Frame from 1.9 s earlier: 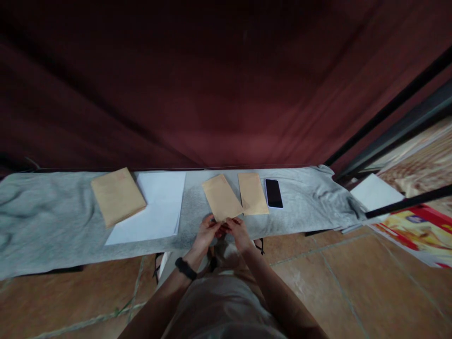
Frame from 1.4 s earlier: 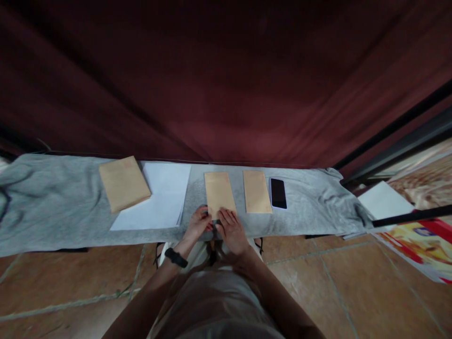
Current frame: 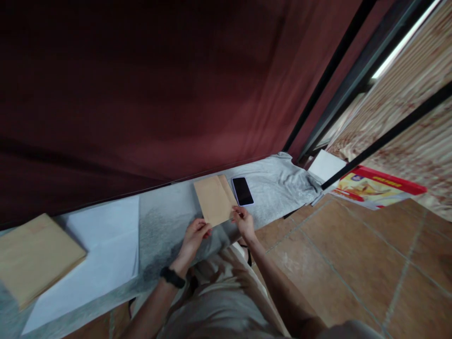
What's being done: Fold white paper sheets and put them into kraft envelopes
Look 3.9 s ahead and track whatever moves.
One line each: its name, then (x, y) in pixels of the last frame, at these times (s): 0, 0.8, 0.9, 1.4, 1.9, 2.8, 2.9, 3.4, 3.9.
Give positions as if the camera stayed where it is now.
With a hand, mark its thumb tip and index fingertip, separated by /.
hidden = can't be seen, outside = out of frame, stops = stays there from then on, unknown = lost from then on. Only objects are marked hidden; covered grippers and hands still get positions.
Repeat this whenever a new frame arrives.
white paper sheet: (97, 252) (97, 252) (97, 252) (97, 252) (97, 252) (97, 252) (96, 252) (98, 254) (124, 245)
left hand: (213, 225)/(208, 226) (218, 222)/(215, 217) (217, 223)/(216, 217) (216, 226)/(218, 217) (186, 250)/(190, 238) (131, 280)/(116, 271) (131, 280)/(116, 272) (118, 280)/(119, 269) (156, 268)/(162, 244)
right hand: (234, 212)/(232, 208) (241, 216)/(238, 212) (241, 216)/(237, 212) (242, 215)/(239, 212) (231, 230)/(227, 224) (205, 242)/(198, 236) stops

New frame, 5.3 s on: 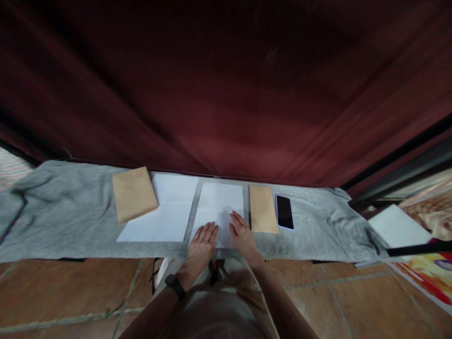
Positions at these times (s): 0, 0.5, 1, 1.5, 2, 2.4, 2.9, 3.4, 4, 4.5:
left hand: (210, 244)/(218, 229) (215, 247)/(219, 227) (225, 209)/(225, 199) (218, 195)/(213, 186) (216, 195)/(214, 186) (216, 195)/(214, 186) (215, 197)/(214, 189) (214, 240)/(215, 224) (203, 252)/(206, 236) unknown
right hand: (233, 226)/(229, 215) (223, 212)/(223, 201) (227, 208)/(226, 197) (227, 206)/(227, 196) (222, 193)/(225, 186) (228, 201)/(235, 193) (222, 223)/(228, 210) (224, 223)/(228, 210) (236, 250)/(237, 232) (237, 252)/(236, 235)

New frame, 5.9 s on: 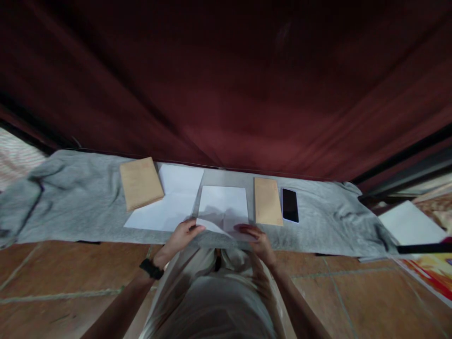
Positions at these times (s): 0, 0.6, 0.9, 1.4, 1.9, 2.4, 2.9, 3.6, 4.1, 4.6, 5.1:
left hand: (203, 227)/(205, 227) (205, 217)/(202, 223) (206, 209)/(198, 219) (206, 206)/(202, 213) (207, 203)/(203, 206) (208, 202)/(203, 206) (208, 203)/(204, 205) (217, 204)/(218, 195) (220, 207)/(222, 196) (222, 207)/(222, 196) (224, 205)/(224, 195)
right hand: (243, 236)/(239, 232) (247, 220)/(244, 221) (247, 215)/(245, 220) (246, 214)/(250, 206) (245, 214)/(245, 206) (243, 214)/(244, 205) (227, 211)/(228, 200) (224, 210)/(227, 199) (223, 201)/(224, 193) (231, 202)/(237, 192) (232, 203)/(237, 192)

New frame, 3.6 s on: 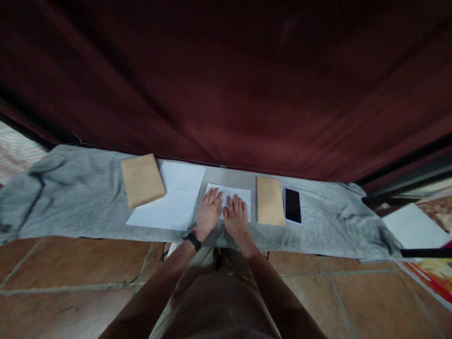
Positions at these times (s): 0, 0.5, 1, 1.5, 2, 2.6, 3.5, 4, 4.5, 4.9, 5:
left hand: (219, 203)/(220, 194) (221, 206)/(223, 195) (223, 206)/(223, 195) (225, 204)/(226, 194) (218, 198)/(216, 187) (217, 199)/(215, 189) (228, 202)/(228, 191) (219, 202)/(218, 191) stops
right hand: (225, 209)/(229, 198) (224, 200)/(226, 192) (233, 201)/(239, 191) (233, 202)/(238, 191) (235, 202)/(239, 192) (227, 200)/(230, 190) (237, 205)/(244, 194) (225, 200)/(227, 191) (234, 206)/(242, 195) (238, 213)/(245, 202) (239, 214)/(245, 203)

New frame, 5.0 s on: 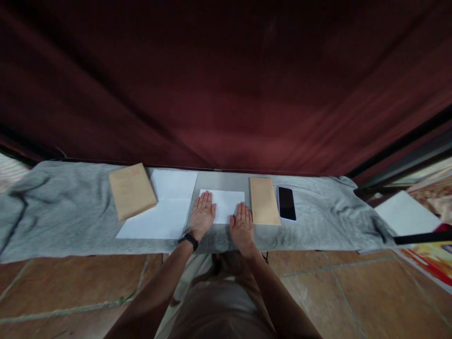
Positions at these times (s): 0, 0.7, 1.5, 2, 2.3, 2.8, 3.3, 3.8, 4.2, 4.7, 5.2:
left hand: (213, 206)/(210, 194) (224, 225)/(227, 211) (221, 220)/(221, 205) (218, 207)/(217, 195) (215, 207)/(214, 195) (213, 206)/(210, 194) (223, 209)/(222, 197) (219, 209)/(219, 197) (216, 209)/(213, 197) (205, 217)/(200, 206) (207, 208)/(204, 204)
right hand: (234, 217)/(239, 205) (226, 212)/(225, 202) (230, 215)/(232, 202) (230, 214)/(232, 201) (227, 209)/(228, 198) (227, 209)/(232, 197) (230, 210)/(235, 198) (228, 209)/(231, 197) (226, 209)/(230, 198) (230, 214)/(235, 201) (218, 222)/(223, 203)

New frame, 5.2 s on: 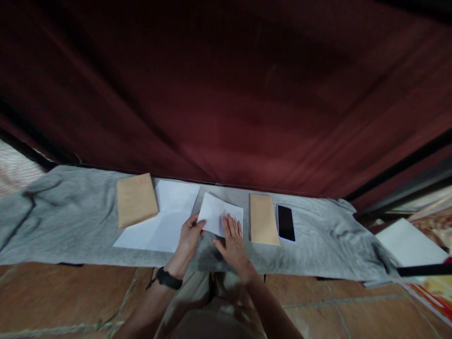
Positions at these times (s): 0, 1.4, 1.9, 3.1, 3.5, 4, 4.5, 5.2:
left hand: (208, 221)/(205, 217) (205, 223)/(204, 209) (222, 222)/(221, 210) (222, 240)/(224, 225) (220, 238)/(223, 229) (220, 223)/(224, 214) (222, 217)/(224, 206) (216, 218)/(217, 206)
right hand: (217, 237)/(223, 217) (230, 224)/(226, 214) (225, 230)/(223, 219) (231, 210)/(230, 205) (232, 209)/(231, 205) (224, 224)/(223, 214) (225, 224)/(227, 213) (222, 229)/(221, 218)

